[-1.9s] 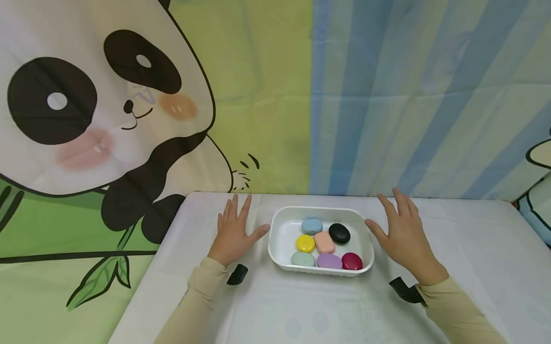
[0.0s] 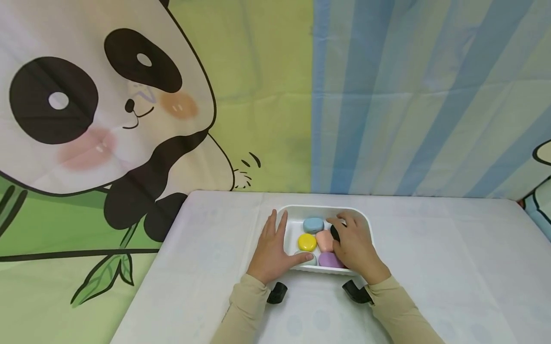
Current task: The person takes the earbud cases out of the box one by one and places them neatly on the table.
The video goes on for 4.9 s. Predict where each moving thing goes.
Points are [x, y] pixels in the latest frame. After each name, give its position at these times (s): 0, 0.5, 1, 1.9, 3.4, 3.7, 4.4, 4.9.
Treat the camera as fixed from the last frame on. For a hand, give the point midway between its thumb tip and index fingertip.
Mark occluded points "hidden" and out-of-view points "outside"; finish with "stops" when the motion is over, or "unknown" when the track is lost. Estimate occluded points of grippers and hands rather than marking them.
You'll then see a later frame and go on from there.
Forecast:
black earbud case: [337, 232] [337, 231] [337, 232] [343, 226] [377, 218] [381, 219] [382, 224] [381, 228]
right hand: [331, 230] [334, 235] [335, 235] [338, 226] [373, 218] [377, 218] [378, 223] [379, 228]

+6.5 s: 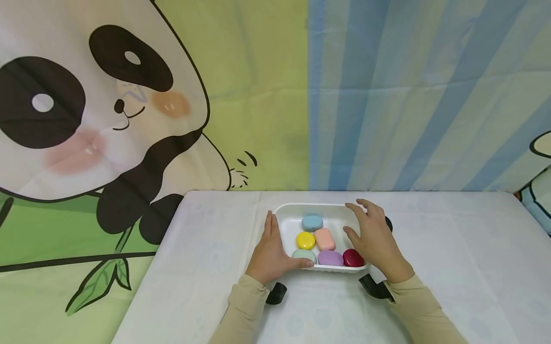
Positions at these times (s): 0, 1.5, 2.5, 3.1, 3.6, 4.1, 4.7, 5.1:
pink earbud case: [325, 239] [321, 237] [322, 234] [326, 229] [333, 222] [347, 220] [369, 217] [379, 216]
right hand: [346, 218] [317, 233] [320, 235] [324, 230] [332, 220] [344, 217] [365, 215] [376, 212]

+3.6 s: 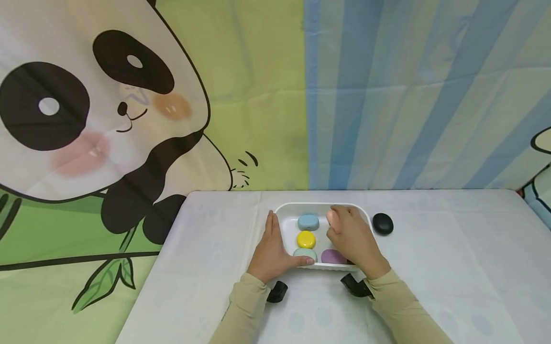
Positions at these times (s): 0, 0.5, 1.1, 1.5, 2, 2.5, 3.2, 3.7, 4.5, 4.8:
pink earbud case: [333, 221] [346, 218] [368, 215] [379, 214] [392, 212] [400, 214] [401, 220] [401, 219] [404, 223] [404, 223]
right hand: [332, 219] [344, 216] [365, 213] [376, 210] [390, 209] [399, 210] [401, 217] [401, 214] [367, 210] [350, 211]

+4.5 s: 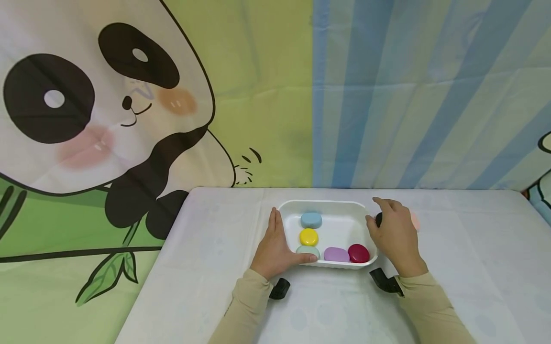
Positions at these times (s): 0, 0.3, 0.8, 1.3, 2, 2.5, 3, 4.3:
light blue earbud case: [311, 220] [311, 220] [311, 220] [311, 220] [308, 218] [312, 221] [318, 222] [341, 216]
right hand: [371, 209] [353, 210] [325, 214] [306, 217] [303, 228] [312, 225] [316, 223] [338, 217]

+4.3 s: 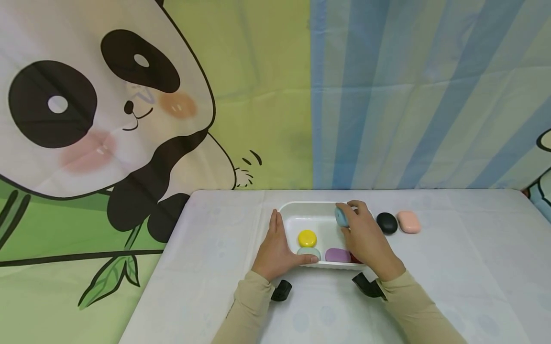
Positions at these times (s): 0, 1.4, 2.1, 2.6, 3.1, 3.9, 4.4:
light blue earbud case: [342, 217] [403, 215] [423, 217] [426, 218] [425, 220] [428, 220] [430, 220]
right hand: [339, 217] [402, 215] [423, 215] [427, 218] [427, 219] [414, 211] [382, 213]

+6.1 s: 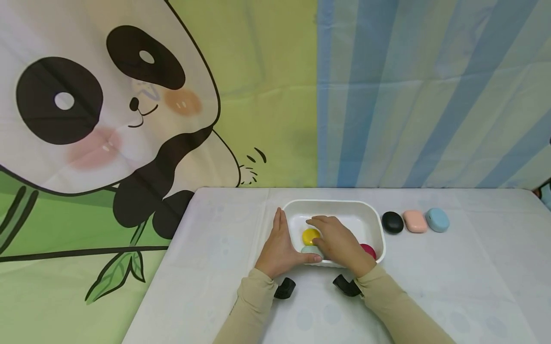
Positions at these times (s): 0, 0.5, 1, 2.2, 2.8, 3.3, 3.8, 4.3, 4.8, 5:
yellow earbud case: [311, 236] [307, 237] [309, 237] [323, 230] [338, 227] [353, 228] [372, 229] [390, 234] [396, 239] [395, 240]
right hand: [308, 233] [303, 238] [306, 239] [320, 231] [334, 229] [349, 231] [367, 231] [386, 235] [393, 239] [392, 241]

